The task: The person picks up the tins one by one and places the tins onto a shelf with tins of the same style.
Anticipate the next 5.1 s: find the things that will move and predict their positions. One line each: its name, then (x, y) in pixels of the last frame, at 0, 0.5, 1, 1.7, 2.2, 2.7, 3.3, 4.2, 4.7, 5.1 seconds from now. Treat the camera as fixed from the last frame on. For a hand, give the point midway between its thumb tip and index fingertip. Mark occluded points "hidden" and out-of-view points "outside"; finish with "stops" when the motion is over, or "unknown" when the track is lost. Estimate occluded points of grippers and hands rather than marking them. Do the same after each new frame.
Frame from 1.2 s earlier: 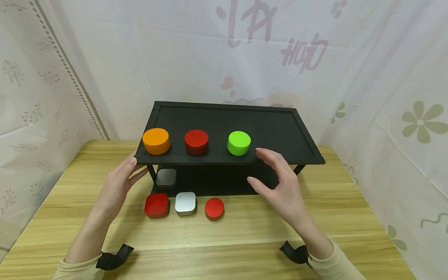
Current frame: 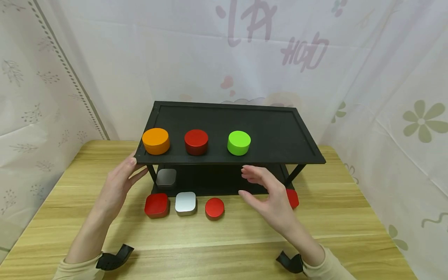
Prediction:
round red tin: (215, 208) (215, 208) (215, 208) (215, 208) (215, 208) (215, 208) (215, 208) (217, 208) (220, 206) (223, 204)
right hand: (236, 182) (228, 187) (222, 191) (213, 200) (208, 203) (206, 206) (206, 209) (209, 210) (212, 209) (213, 206)

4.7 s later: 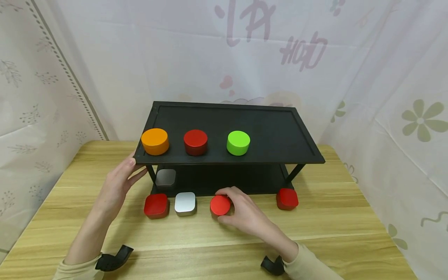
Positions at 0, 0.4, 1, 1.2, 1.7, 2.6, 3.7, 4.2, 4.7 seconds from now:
round red tin: (220, 206) (222, 204) (230, 199) (234, 196) (245, 191) (271, 173) (286, 150) (288, 143) (287, 142)
right hand: (211, 209) (213, 206) (220, 201) (224, 199) (235, 193) (262, 173) (278, 149) (279, 142) (279, 139)

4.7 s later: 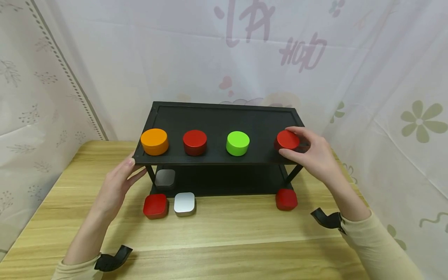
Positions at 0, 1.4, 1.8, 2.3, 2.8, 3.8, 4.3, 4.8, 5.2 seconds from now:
right hand: (279, 140) (275, 141) (275, 141) (277, 141) (282, 147) (267, 164) (247, 176) (236, 181) (226, 182)

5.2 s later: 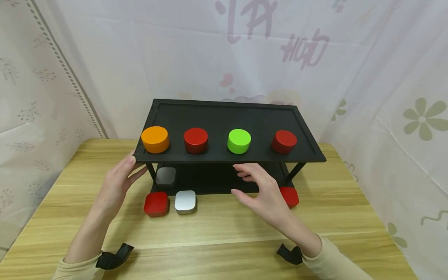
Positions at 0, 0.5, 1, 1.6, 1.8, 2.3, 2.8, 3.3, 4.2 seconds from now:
right hand: (227, 181) (215, 185) (205, 187) (193, 191) (191, 192) (187, 195) (182, 199) stops

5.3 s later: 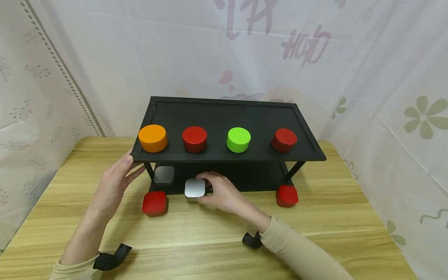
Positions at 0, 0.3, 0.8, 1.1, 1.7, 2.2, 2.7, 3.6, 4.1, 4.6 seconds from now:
square silver tin: (195, 190) (197, 186) (199, 182) (199, 179) (196, 177) stops
right hand: (191, 190) (193, 187) (195, 183) (195, 180) (192, 177) (191, 176) (190, 176) (191, 174) stops

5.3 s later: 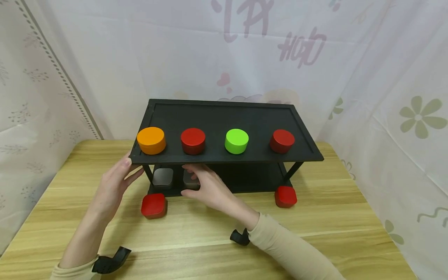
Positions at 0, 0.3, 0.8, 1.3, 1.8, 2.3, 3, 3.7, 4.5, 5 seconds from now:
square red tin: (154, 205) (154, 205) (154, 205) (154, 205) (154, 205) (154, 205) (153, 206) (154, 206) (168, 202) (185, 199)
right hand: (175, 180) (171, 185) (162, 192) (153, 198) (148, 202) (147, 205) (149, 206) (149, 207) (164, 202) (180, 198)

